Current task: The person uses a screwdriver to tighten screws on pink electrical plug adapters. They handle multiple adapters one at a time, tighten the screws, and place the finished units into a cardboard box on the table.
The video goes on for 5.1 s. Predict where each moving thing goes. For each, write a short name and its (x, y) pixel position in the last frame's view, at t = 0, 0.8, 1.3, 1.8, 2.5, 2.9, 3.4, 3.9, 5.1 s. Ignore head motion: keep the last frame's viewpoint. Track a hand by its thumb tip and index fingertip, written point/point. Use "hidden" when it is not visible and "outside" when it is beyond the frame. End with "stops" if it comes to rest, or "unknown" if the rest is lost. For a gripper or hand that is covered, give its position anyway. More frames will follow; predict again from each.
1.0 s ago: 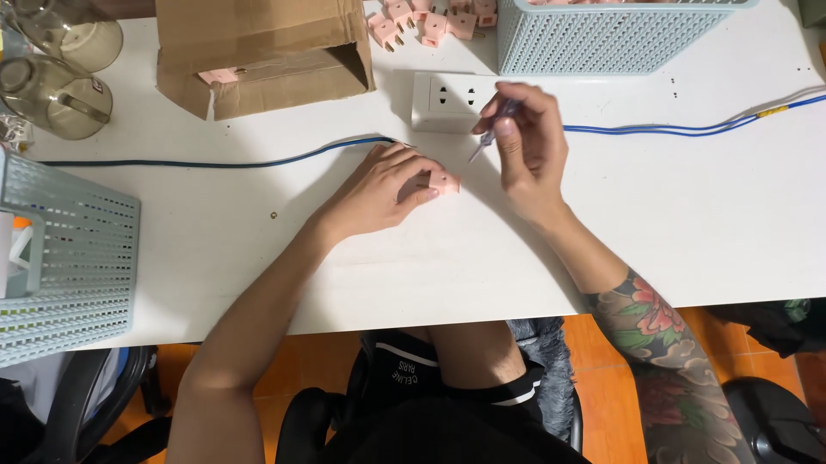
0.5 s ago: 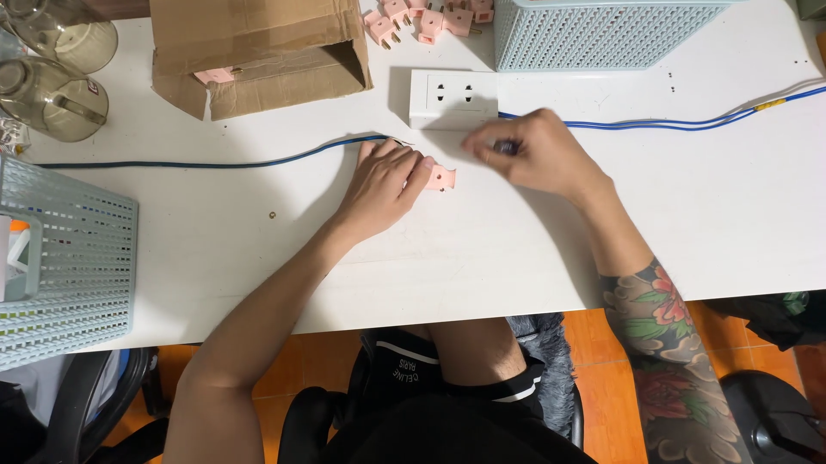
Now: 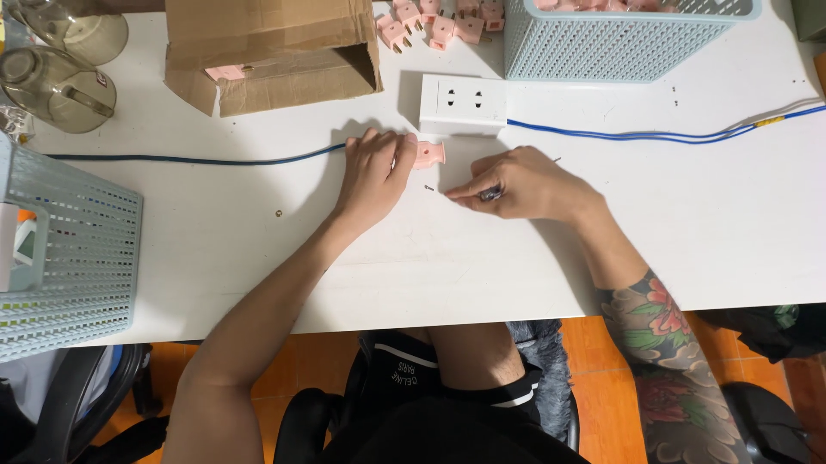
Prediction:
clear-handled screwdriver: (494, 192) (467, 190) (481, 183) (482, 180) (515, 163) (503, 157) (513, 118) (507, 115) (504, 119)
pink plug body with prongs: (427, 155) (418, 145) (433, 173) (431, 164) (422, 160) (434, 181) (447, 192) (444, 196) (442, 197)
pink plug cover: (429, 152) (420, 142) (434, 170) (436, 162) (477, 158) (470, 171) stops
left hand: (414, 140)/(405, 171) (404, 131)/(399, 160) (424, 156)/(408, 182) (428, 149)/(445, 160) (434, 174)/(429, 140) (445, 194)/(452, 160) (457, 208)/(466, 181) (456, 215)/(459, 184) (454, 212)/(452, 190)
right hand: (463, 201)/(449, 197) (437, 187)/(425, 178) (439, 186)/(439, 162) (438, 187)/(437, 144) (476, 184)/(484, 152) (462, 175)/(471, 142) (489, 122)/(482, 91) (493, 120)/(499, 86) (507, 117)/(502, 78)

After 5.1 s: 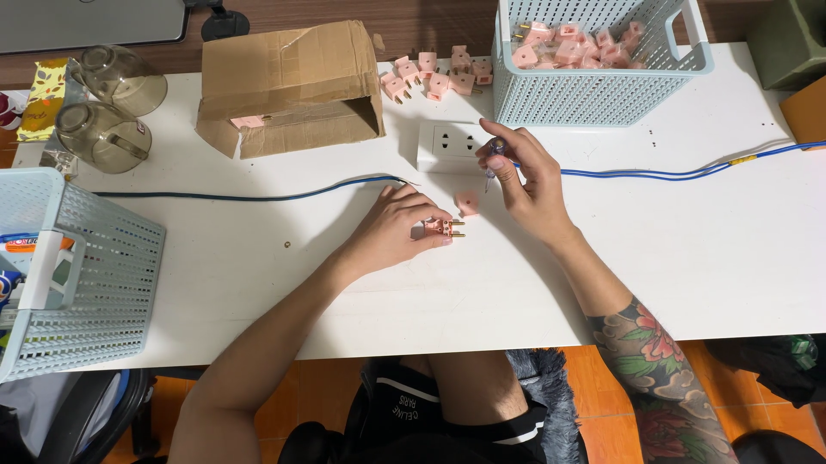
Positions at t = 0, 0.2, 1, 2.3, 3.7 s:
clear-handled screwdriver: (490, 157) (492, 159) (489, 161) (460, 190) (454, 197)
left hand: (450, 243)/(449, 222) (449, 241)/(448, 221) (448, 238)/(444, 219) (446, 234)/(439, 218) (448, 231)/(430, 224)
right hand: (493, 156)/(487, 123) (484, 161)/(489, 120) (491, 157)/(491, 123) (451, 199)/(457, 171) (461, 196)/(442, 173)

